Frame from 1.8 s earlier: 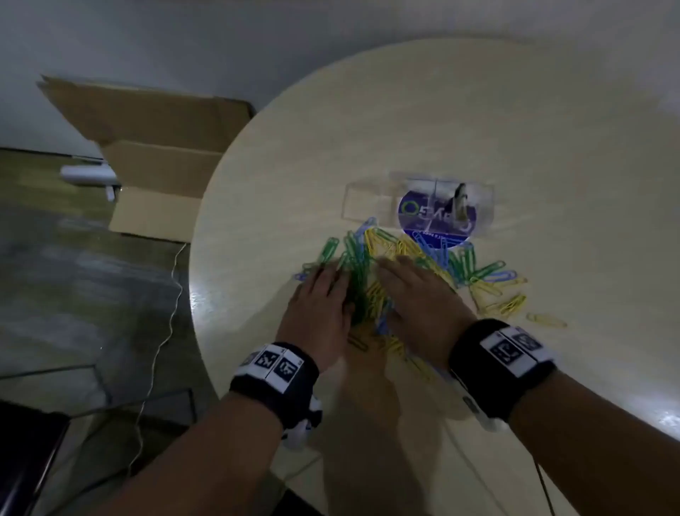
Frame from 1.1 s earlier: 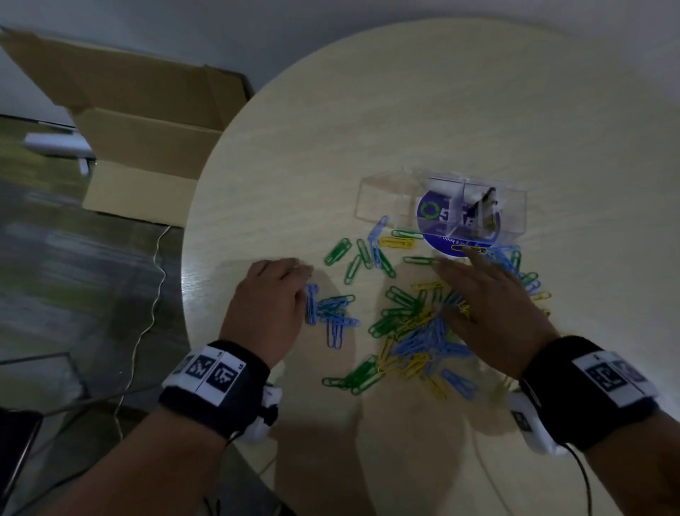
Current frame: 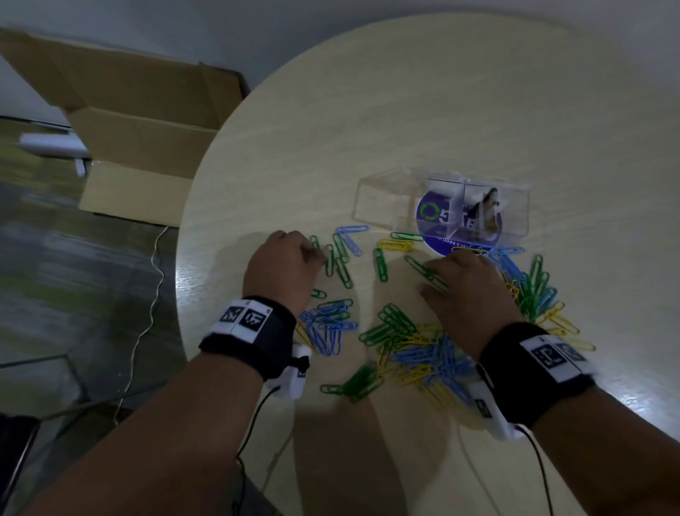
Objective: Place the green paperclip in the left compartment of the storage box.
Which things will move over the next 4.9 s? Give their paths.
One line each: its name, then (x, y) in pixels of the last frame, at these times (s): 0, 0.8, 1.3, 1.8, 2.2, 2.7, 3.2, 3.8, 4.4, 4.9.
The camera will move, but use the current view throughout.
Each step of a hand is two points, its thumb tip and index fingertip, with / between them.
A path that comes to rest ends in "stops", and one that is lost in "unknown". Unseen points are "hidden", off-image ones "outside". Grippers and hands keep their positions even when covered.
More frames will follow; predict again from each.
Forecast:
small bunch of green paperclips: (329, 255) (336, 261) (336, 262) (325, 268) (394, 195) (411, 207) (411, 207) (411, 207) hidden hidden
green paperclip: (423, 270) (421, 270) (364, 268) (384, 285) (486, 184) hidden hidden hidden hidden hidden
green paperclip: (406, 236) (406, 236) (406, 236) (406, 236) (406, 236) (406, 236) (403, 254) (430, 264) hidden hidden
green paperclip: hidden hidden (346, 251) (346, 251) (346, 251) (346, 251) (346, 251) (346, 251) (346, 251) (361, 263)
left hand: (325, 249)/(310, 254) (356, 264)/(324, 268) (334, 272)/(325, 265) (324, 279)/(319, 268) (392, 204)/(392, 205) (359, 220)/(368, 220) (338, 294)/(362, 279) (320, 273)/(323, 269) (371, 355)/(374, 358) (348, 263)/(352, 260)
right hand: (423, 289)/(428, 271) (414, 283)/(427, 270) (359, 276)/(376, 264) (389, 297)/(385, 277) (486, 207)/(481, 188) (464, 222)/(456, 203) (415, 293)/(415, 266) (438, 270)/(434, 267) (476, 410)/(480, 405) (433, 306)/(425, 297)

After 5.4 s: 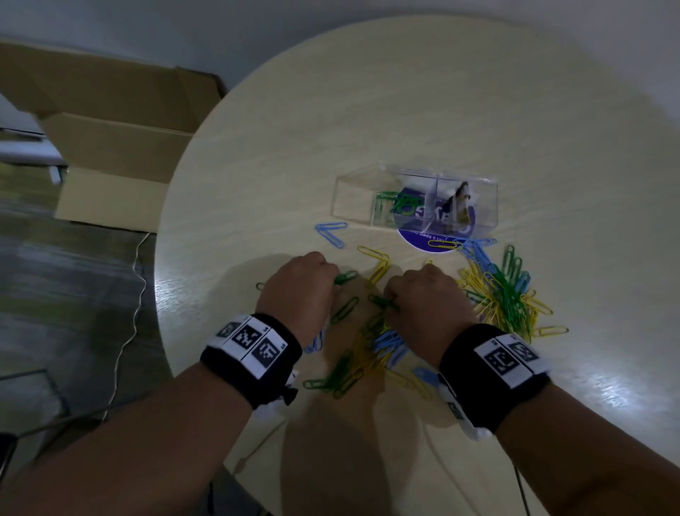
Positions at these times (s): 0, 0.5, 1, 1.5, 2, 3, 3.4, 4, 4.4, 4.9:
green paperclip: (345, 278) (357, 239) hidden hidden hidden hidden hidden hidden hidden hidden
green paperclip: (382, 302) (408, 280) hidden hidden hidden hidden hidden hidden hidden hidden
small bunch of green paperclips: (293, 294) (293, 294) (293, 294) (293, 294) (293, 294) (298, 297) (306, 299) (338, 295) (334, 288) (358, 203)
small bunch of green paperclips: hidden hidden hidden hidden (379, 315) (406, 281) (391, 289) (386, 307) (382, 300) (432, 220)
left hand: (335, 288)/(329, 284) (354, 250)/(349, 253) (384, 175)/(387, 177) (311, 395)/(317, 354) (274, 348)/(275, 346) (274, 285)/(273, 286) (297, 304)/(297, 296) (323, 299)/(332, 286) (324, 294)/(322, 284) (368, 211)/(359, 214)
right hand: (393, 311)/(394, 301) (406, 290)/(402, 284) (426, 191)/(428, 181) (370, 397)/(364, 352) (373, 327)/(367, 303) (427, 279)/(422, 275) (409, 298)/(401, 294) (396, 306)/(383, 297) (392, 300)/(392, 294) (426, 232)/(434, 227)

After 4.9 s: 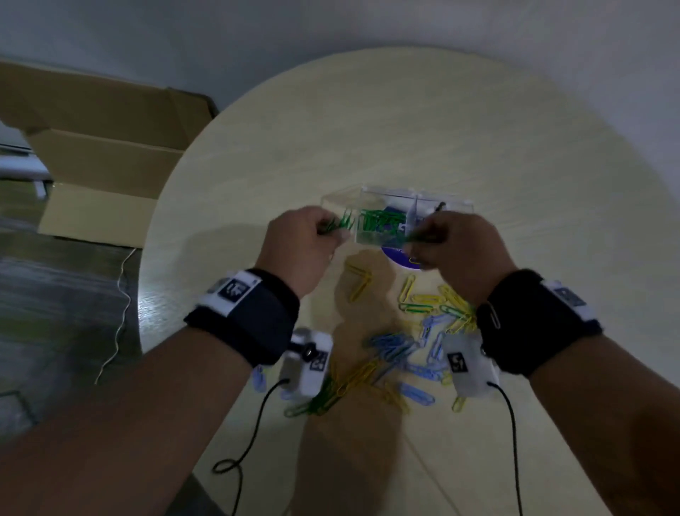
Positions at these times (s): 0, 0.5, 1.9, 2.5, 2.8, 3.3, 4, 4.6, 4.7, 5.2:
pile of colored paperclips: (402, 349) (402, 349) (403, 334) (401, 331) (401, 329) (398, 335) (401, 330) (409, 325) stops
small bunch of green paperclips: (319, 399) (319, 399) (326, 386) (317, 392) (317, 392) (317, 392) (317, 394) (323, 386) (323, 386) (303, 377)
left hand: (349, 230)/(341, 233) (356, 198)/(356, 189) (317, 393)/(331, 367) (294, 324)/(311, 303) (287, 309)/(307, 281) (289, 307)/(293, 302) (285, 429)/(306, 409) (267, 431)/(274, 421) (270, 427)/(272, 421) (293, 393)/(297, 379)
right hand: (405, 250)/(413, 245) (439, 228)/(432, 221) (424, 432)/(413, 391) (390, 386)/(390, 340) (403, 346)/(396, 325) (394, 330)/(403, 335) (389, 380)/(353, 355) (404, 354)/(396, 339) (403, 355)/(397, 346) (351, 416)/(348, 419)

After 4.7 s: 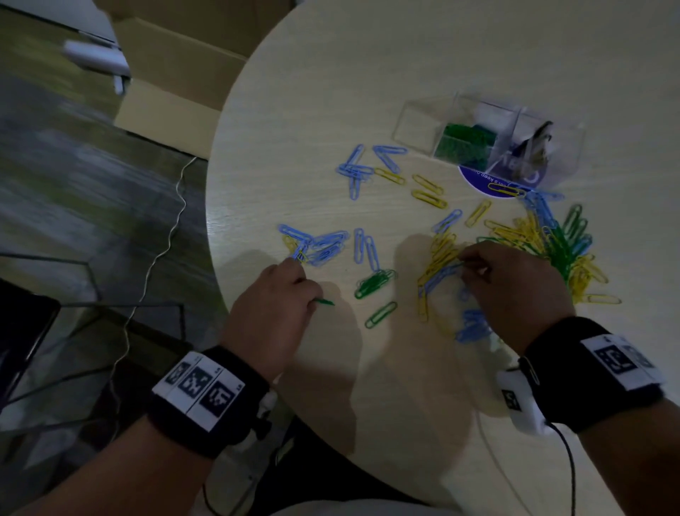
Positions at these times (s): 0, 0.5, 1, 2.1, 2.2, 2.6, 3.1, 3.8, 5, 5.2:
pile of colored paperclips: (462, 255) (462, 255) (462, 255) (462, 255) (462, 255) (476, 249) (475, 252) (499, 253) (484, 266) (475, 264)
small bunch of green paperclips: (373, 284) (354, 272) (358, 284) hidden hidden hidden hidden hidden hidden hidden
green paperclip: hidden hidden hidden (511, 11) (511, 11) (490, 40) (441, 71) hidden hidden hidden
left hand: (317, 306)/(317, 304) (341, 284)/(347, 273) (341, 296)/(336, 291) (472, 98)/(475, 99) (462, 82)/(469, 84) (447, 51)/(471, 39) (432, 68)/(435, 68) (472, 143)/(492, 132) (472, 241)/(478, 231) (453, 230)/(464, 218)
right hand: (463, 272)/(458, 263) (399, 313)/(393, 318) (405, 331)/(394, 313) (569, 153)/(565, 143) (573, 176)/(576, 169) (528, 262)/(521, 253) (510, 261)/(502, 239) (569, 264)/(557, 239) (588, 283)/(605, 276) (623, 286)/(621, 277)

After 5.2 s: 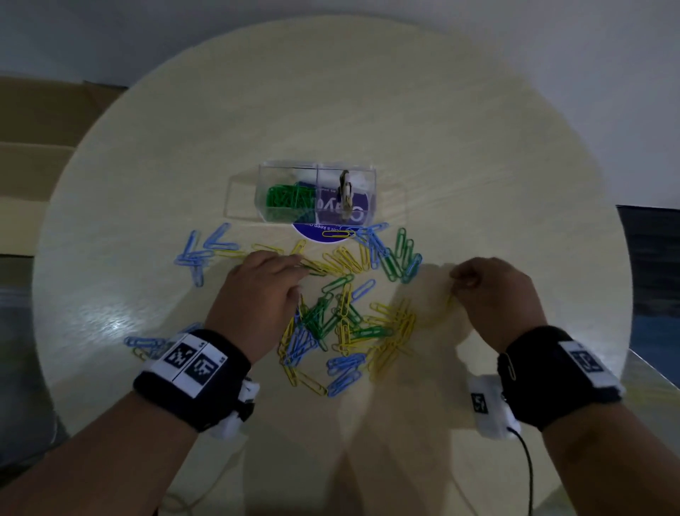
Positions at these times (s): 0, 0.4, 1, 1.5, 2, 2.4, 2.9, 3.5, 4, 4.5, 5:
pile of colored paperclips: (340, 309) (340, 309) (340, 309) (340, 309) (340, 309) (340, 309) (340, 309) (340, 309) (340, 309) (340, 309) (317, 311)
small bunch of green paperclips: (401, 255) (402, 257) (404, 265) (405, 263) (399, 265) (393, 270) (404, 293) (387, 269) (390, 261) hidden hidden
green paperclip: hidden (310, 272) (303, 285) (301, 285) (295, 288) (307, 289) (322, 291) (316, 286) (295, 260) hidden hidden
left hand: (295, 291)/(306, 273) (288, 280)/(301, 264) (285, 286)/(285, 283) (291, 298)/(297, 296) (285, 294)/(289, 290) (319, 276)/(323, 269) (314, 295)/(304, 293) (309, 289)/(313, 278) (287, 268)/(294, 261) (258, 164)/(263, 158) (292, 379)/(310, 346)
right hand: (455, 290)/(451, 282) (420, 261)/(409, 243) (432, 261)/(418, 248) (431, 319)/(414, 310) (430, 269)/(421, 259) (414, 277)/(409, 270) (414, 304)/(412, 295) (393, 281)/(400, 271) (401, 280)/(400, 268) (307, 183)/(312, 184) (342, 400)/(347, 347)

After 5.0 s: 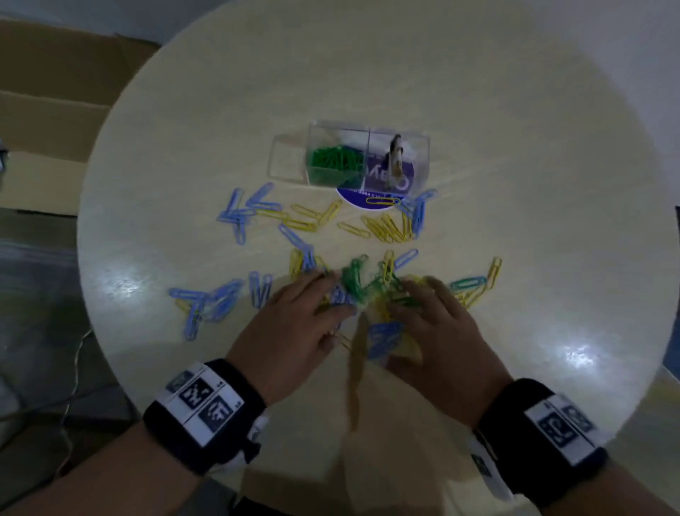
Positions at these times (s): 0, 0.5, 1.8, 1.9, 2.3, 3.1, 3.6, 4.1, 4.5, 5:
pile of colored paperclips: (356, 277) (355, 280) (343, 276) (343, 276) (343, 276) (343, 276) (343, 276) (343, 276) (343, 276) (365, 292)
small bunch of green paperclips: (357, 279) (337, 272) (337, 272) (337, 272) (327, 259) (334, 268) (327, 245) hidden hidden hidden
green paperclip: hidden hidden (385, 271) (385, 271) (387, 268) (366, 271) (407, 215) hidden hidden hidden
left hand: (332, 340)/(350, 309) (322, 332)/(334, 302) (291, 267)/(293, 264) (319, 272)/(311, 275) (313, 252)/(316, 231) (320, 276)/(318, 263) (318, 254)/(316, 242) (324, 123)/(319, 124) (315, 212)/(328, 202) (343, 346)/(348, 304)
right hand: (384, 362)/(388, 312) (387, 307)/(386, 267) (403, 281)/(401, 272) (390, 276)/(400, 270) (380, 281)/(381, 263) (380, 276)/(374, 269) (411, 230)/(406, 220) (371, 141)/(368, 135) (422, 199)/(415, 191) (382, 379)/(386, 314)

